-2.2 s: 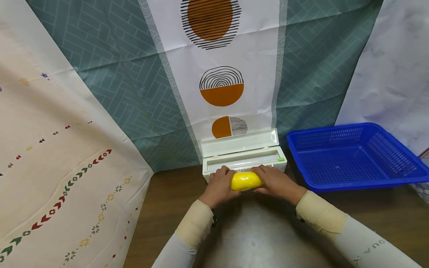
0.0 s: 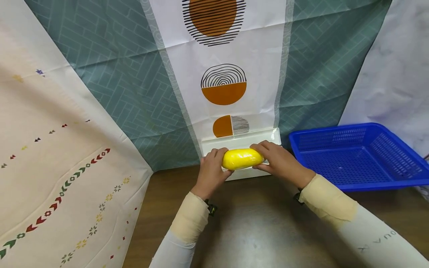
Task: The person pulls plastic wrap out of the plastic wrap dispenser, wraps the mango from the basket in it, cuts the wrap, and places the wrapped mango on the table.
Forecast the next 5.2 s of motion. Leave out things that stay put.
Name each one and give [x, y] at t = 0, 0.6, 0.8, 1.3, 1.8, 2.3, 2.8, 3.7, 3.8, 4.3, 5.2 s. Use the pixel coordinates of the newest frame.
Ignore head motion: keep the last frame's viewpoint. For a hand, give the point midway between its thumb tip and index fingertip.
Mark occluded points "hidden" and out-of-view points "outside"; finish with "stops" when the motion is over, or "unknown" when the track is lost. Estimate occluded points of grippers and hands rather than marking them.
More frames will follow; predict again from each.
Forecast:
yellow mango: [243, 159] [241, 152] [240, 150] [240, 147] [240, 146] [242, 153] [246, 170] [251, 196] [252, 199] [254, 204] [249, 204]
clear plastic wrap sheet: [243, 169] [242, 163] [242, 162] [242, 161] [243, 161] [243, 161] [246, 165] [248, 178] [248, 180] [249, 185] [248, 182]
left hand: [229, 161] [228, 154] [227, 152] [226, 150] [226, 149] [228, 156] [230, 174] [235, 200] [236, 202] [239, 210] [241, 210]
right hand: [251, 158] [250, 150] [250, 149] [250, 146] [251, 145] [254, 153] [257, 169] [260, 196] [260, 199] [261, 206] [250, 207]

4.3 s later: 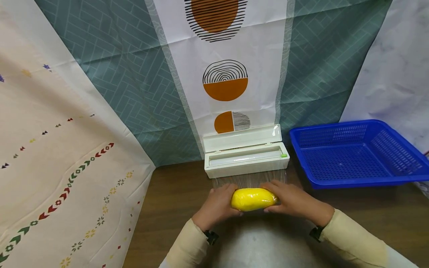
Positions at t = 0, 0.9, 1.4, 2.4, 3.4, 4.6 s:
yellow mango: [253, 199] [249, 199] [246, 193] [250, 190] [249, 184] [247, 179]
clear plastic wrap sheet: [249, 180] [248, 177] [247, 175] [248, 172] [247, 169] [247, 167]
left hand: [239, 204] [241, 204] [240, 201] [245, 193] [238, 185] [233, 181]
right hand: [261, 200] [250, 201] [249, 196] [251, 190] [249, 183] [251, 178]

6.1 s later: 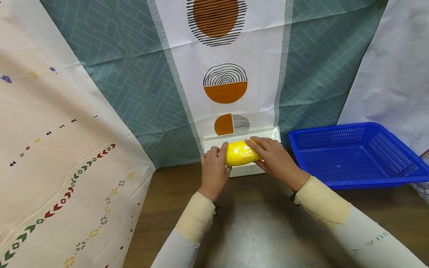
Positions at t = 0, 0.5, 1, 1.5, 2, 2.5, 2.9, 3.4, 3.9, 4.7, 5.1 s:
yellow mango: [242, 153] [242, 147] [241, 143] [241, 139] [245, 143] [247, 164] [251, 183] [255, 203] [255, 214] [254, 213] [254, 210]
clear plastic wrap sheet: [243, 154] [243, 159] [243, 159] [244, 157] [245, 160] [247, 161] [248, 168] [249, 181] stops
left hand: [227, 154] [226, 148] [226, 144] [226, 140] [227, 144] [229, 164] [233, 183] [236, 204] [238, 216] [240, 214] [248, 213]
right hand: [249, 152] [248, 147] [248, 142] [249, 138] [252, 142] [255, 163] [259, 182] [261, 203] [260, 214] [259, 214] [259, 210]

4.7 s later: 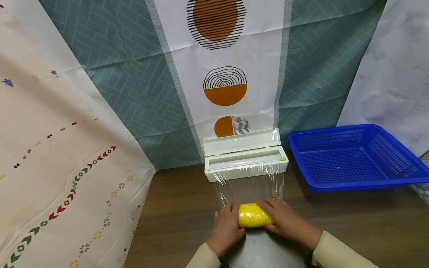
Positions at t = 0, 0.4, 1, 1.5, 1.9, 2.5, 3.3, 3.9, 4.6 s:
yellow mango: [254, 215] [254, 212] [253, 207] [254, 203] [253, 199] [253, 194] [252, 187] [250, 182] [253, 181]
clear plastic wrap sheet: [251, 188] [250, 186] [249, 184] [249, 182] [248, 181] [251, 181] stops
left hand: [240, 216] [248, 215] [248, 208] [252, 202] [250, 199] [247, 190] [248, 184] [248, 182] [249, 180]
right hand: [259, 215] [259, 212] [253, 207] [250, 201] [250, 197] [251, 198] [251, 190] [250, 182] [264, 166]

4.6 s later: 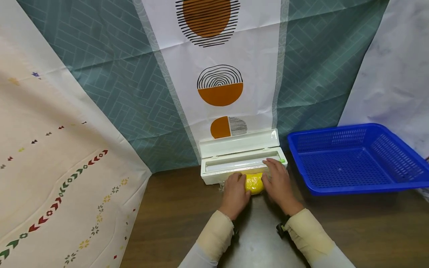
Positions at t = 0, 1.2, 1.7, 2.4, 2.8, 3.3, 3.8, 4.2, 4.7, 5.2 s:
left hand: [246, 183] [275, 161] [280, 160] [282, 161] [282, 162] stops
right hand: [261, 168] [277, 158] [281, 159] stops

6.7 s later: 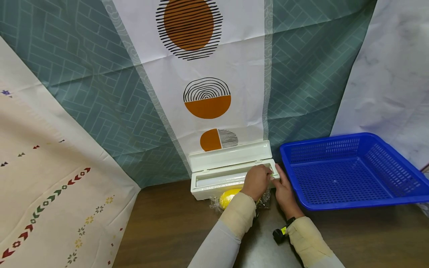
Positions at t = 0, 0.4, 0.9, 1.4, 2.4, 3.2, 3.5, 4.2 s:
left hand: [269, 174] [268, 174] [269, 174] [268, 175] [265, 175] [263, 175] stops

